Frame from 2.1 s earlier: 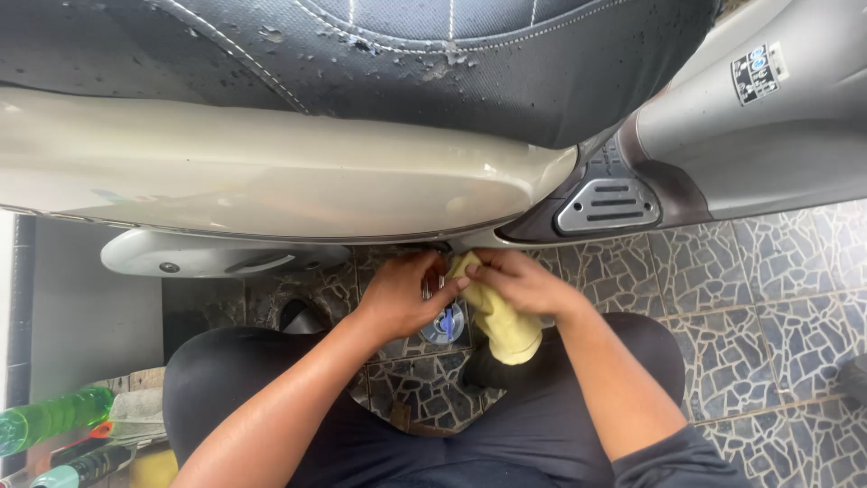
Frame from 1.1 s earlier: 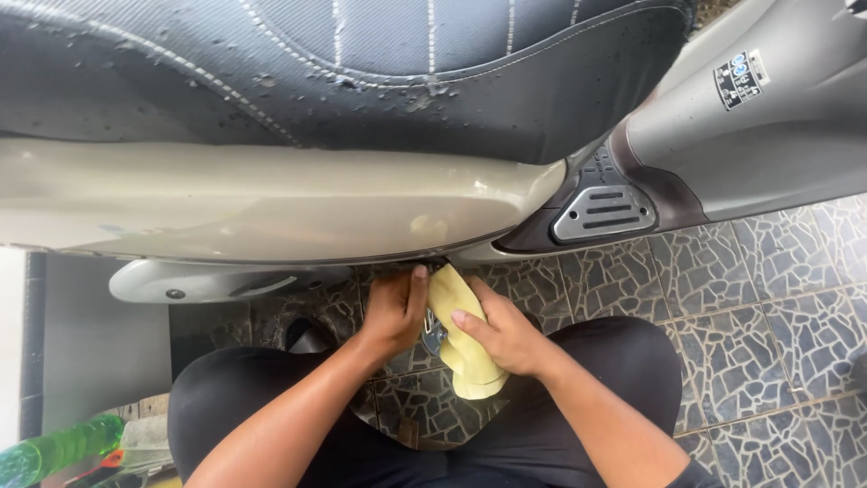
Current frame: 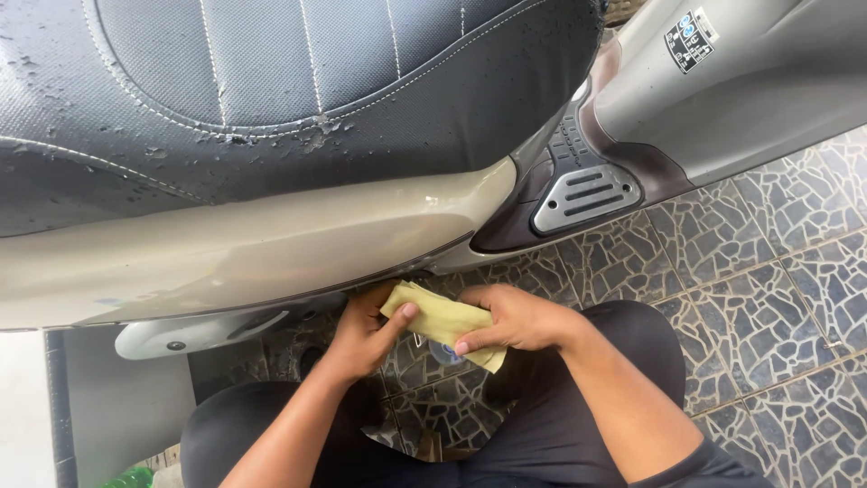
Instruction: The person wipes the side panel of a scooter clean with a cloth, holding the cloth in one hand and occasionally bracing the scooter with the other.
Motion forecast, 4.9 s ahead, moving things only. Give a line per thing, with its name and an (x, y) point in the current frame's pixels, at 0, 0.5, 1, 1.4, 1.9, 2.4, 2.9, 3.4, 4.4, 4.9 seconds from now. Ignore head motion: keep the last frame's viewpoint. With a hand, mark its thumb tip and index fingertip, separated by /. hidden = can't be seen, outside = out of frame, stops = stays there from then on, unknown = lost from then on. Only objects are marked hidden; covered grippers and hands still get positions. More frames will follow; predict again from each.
yellow cloth: (442, 321) (452, 318) (485, 300) (498, 246) (235, 286) (386, 286) (235, 273) (369, 239) (226, 287) (488, 246)
left hand: (415, 306)/(417, 317) (436, 314)/(416, 322) (484, 307)/(467, 284) (360, 271)/(337, 231) (213, 312)/(154, 261) (155, 318)/(110, 250) (175, 308)/(118, 249) (186, 303)/(140, 244) (172, 304)/(131, 243) (198, 299)/(151, 240)
right hand: (458, 357)/(471, 333) (467, 342)/(446, 282) (487, 313)/(470, 275) (489, 251)/(497, 228) (232, 295)/(223, 260) (375, 293)/(397, 264) (252, 275)/(239, 242) (361, 243)/(385, 209) (241, 282)/(226, 261) (489, 231)/(492, 222)

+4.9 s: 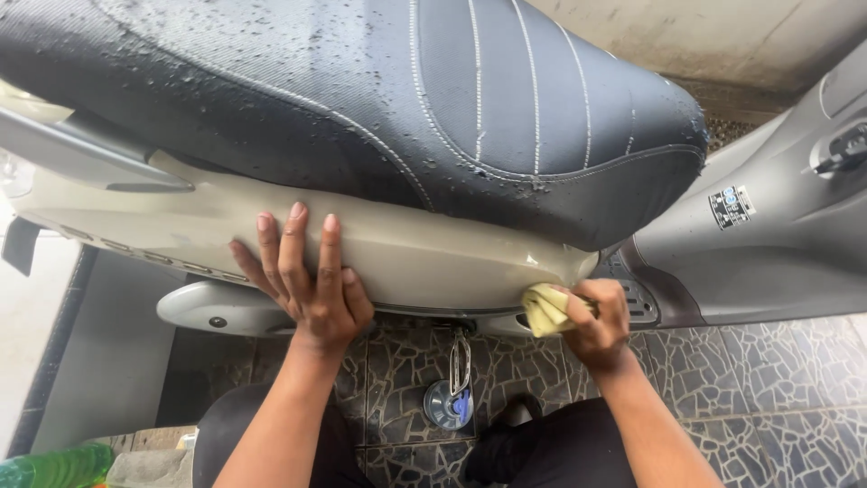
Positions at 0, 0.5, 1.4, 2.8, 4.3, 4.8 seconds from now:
yellow cloth: (546, 309) (390, 304) (442, 322) (367, 323) (448, 289) (481, 318)
left hand: (351, 272)/(337, 215) (350, 278)/(338, 217) (354, 277)/(342, 214) (330, 278)/(328, 218) (380, 281)/(388, 242) (399, 285)/(414, 243)
right hand: (549, 297)/(556, 290) (400, 304)/(387, 284) (449, 316)/(446, 310) (377, 326)/(367, 308) (465, 297)/(470, 282) (494, 319)/(498, 305)

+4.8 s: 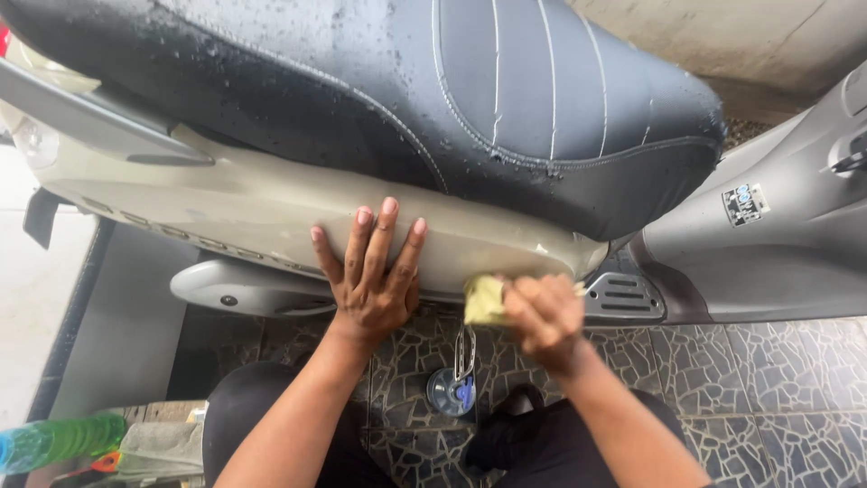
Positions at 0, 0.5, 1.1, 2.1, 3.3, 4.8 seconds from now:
yellow cloth: (490, 301) (489, 312) (507, 312) (480, 254) (533, 263) (384, 290)
left hand: (412, 264)/(427, 222) (455, 270)/(482, 236) (474, 269)/(502, 241) (474, 277)/(484, 242) (356, 249)/(316, 190) (350, 265)/(324, 207)
right hand: (504, 302)/(507, 288) (493, 317)/(493, 301) (513, 312)/(512, 304) (473, 254)/(488, 265) (517, 262)/(543, 277) (398, 288)/(407, 294)

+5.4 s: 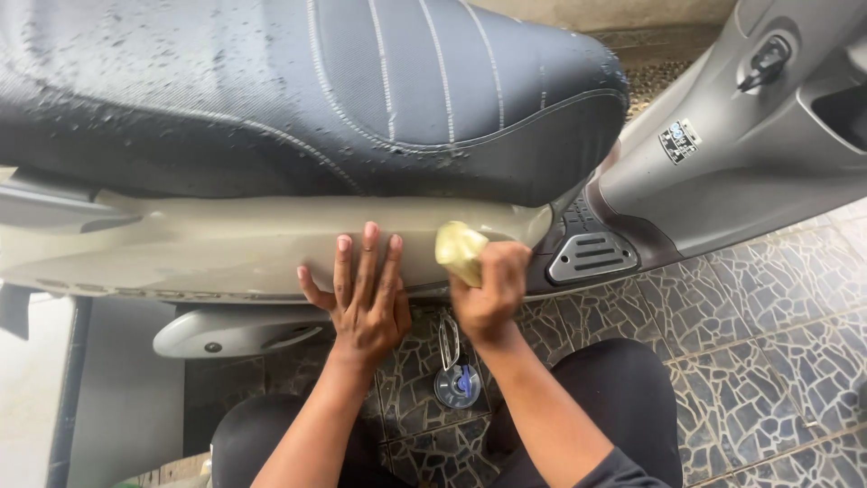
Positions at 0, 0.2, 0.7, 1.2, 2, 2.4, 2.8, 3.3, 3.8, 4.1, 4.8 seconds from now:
yellow cloth: (461, 251) (450, 229) (527, 239) (519, 237) (562, 227) (562, 241) (557, 245) (534, 262) (513, 289) (535, 265) (523, 279)
left hand: (393, 273)/(401, 236) (416, 266)/(412, 226) (481, 254)/(499, 220) (487, 256)/(504, 224) (490, 259)/(506, 228) (501, 254)/(505, 228) stops
right hand: (445, 246)/(472, 247) (444, 226)/(461, 216) (511, 240)/(526, 232) (510, 240)/(523, 223) (545, 221)/(560, 211) (558, 230)/(568, 223) (558, 230)/(565, 224) (545, 241)/(549, 234) (511, 261)/(521, 260) (545, 237)/(543, 247) (537, 247)/(533, 260)

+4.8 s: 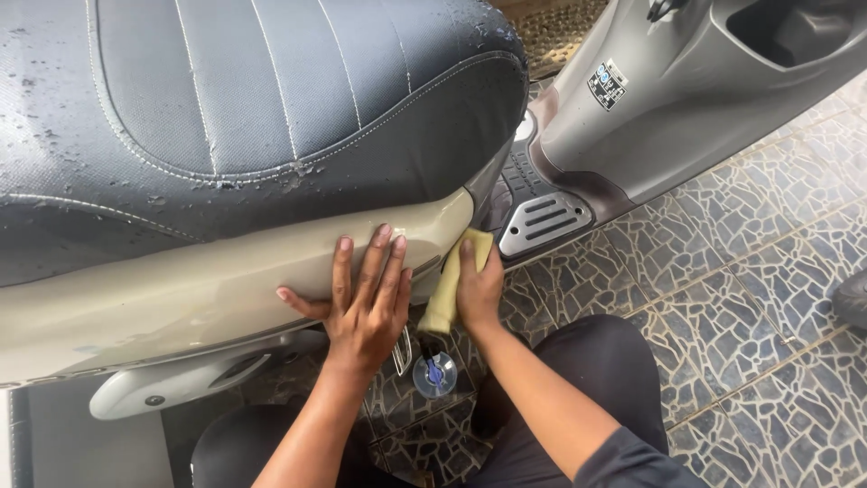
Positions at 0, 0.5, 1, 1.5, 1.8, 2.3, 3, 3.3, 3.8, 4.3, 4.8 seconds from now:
yellow cloth: (454, 277) (471, 257) (451, 283) (448, 287) (470, 248) (445, 240) (392, 239) (300, 262) (265, 285) (281, 288) (221, 321)
left hand: (403, 264)/(402, 238) (405, 263)/(403, 239) (403, 265)/(403, 237) (406, 262)/(406, 237) (406, 264)/(406, 237) (398, 268)/(397, 239) (367, 284)/(363, 246) (305, 299)/(294, 258) (150, 349)/(84, 306) (152, 358)/(48, 330) (141, 363)/(65, 326)
right hand: (461, 240)/(463, 253) (477, 221)/(476, 235) (450, 239)/(453, 249) (431, 249)/(441, 253) (460, 211)/(467, 214) (427, 229)/(436, 216) (379, 228)/(387, 221) (282, 252)/(296, 243) (275, 284)/(281, 266) (268, 284)/(288, 283) (225, 315)/(231, 307)

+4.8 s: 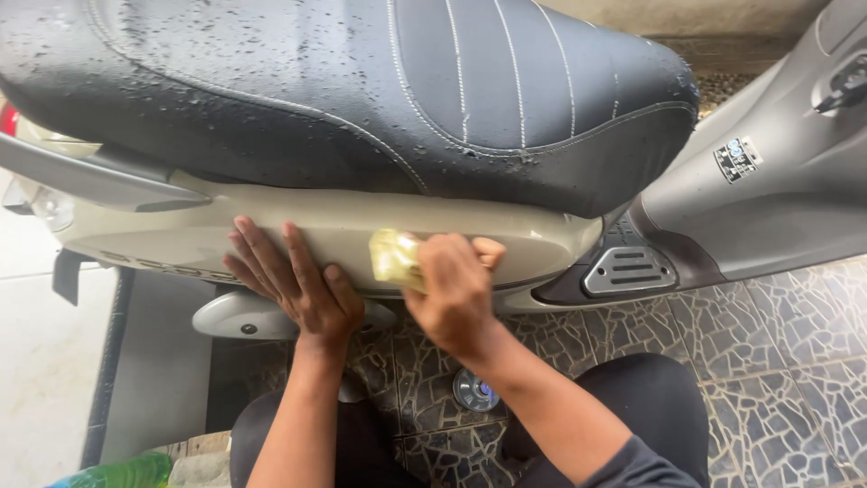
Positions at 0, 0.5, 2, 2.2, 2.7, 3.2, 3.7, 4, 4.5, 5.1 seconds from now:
yellow cloth: (397, 259) (546, 279) (338, 303) (383, 292) (458, 261) (476, 256) (565, 307) (540, 339) (548, 327) (525, 307)
left hand: (333, 271)/(288, 220) (362, 276)/(330, 219) (317, 281)/(288, 225) (322, 271)/(294, 219) (331, 281)/(286, 228) (334, 275)/(292, 223) (386, 276)/(349, 237) (529, 343)/(516, 322) (527, 309)/(530, 289) (508, 296)/(511, 287)
right hand: (399, 256)/(411, 250) (527, 260)/(552, 262) (340, 301)/(342, 294) (401, 286)/(394, 277) (456, 255)/(472, 252) (476, 257)/(494, 235) (575, 284)/(562, 278) (550, 311)/(521, 300) (579, 324)/(532, 289) (579, 306)/(543, 317)

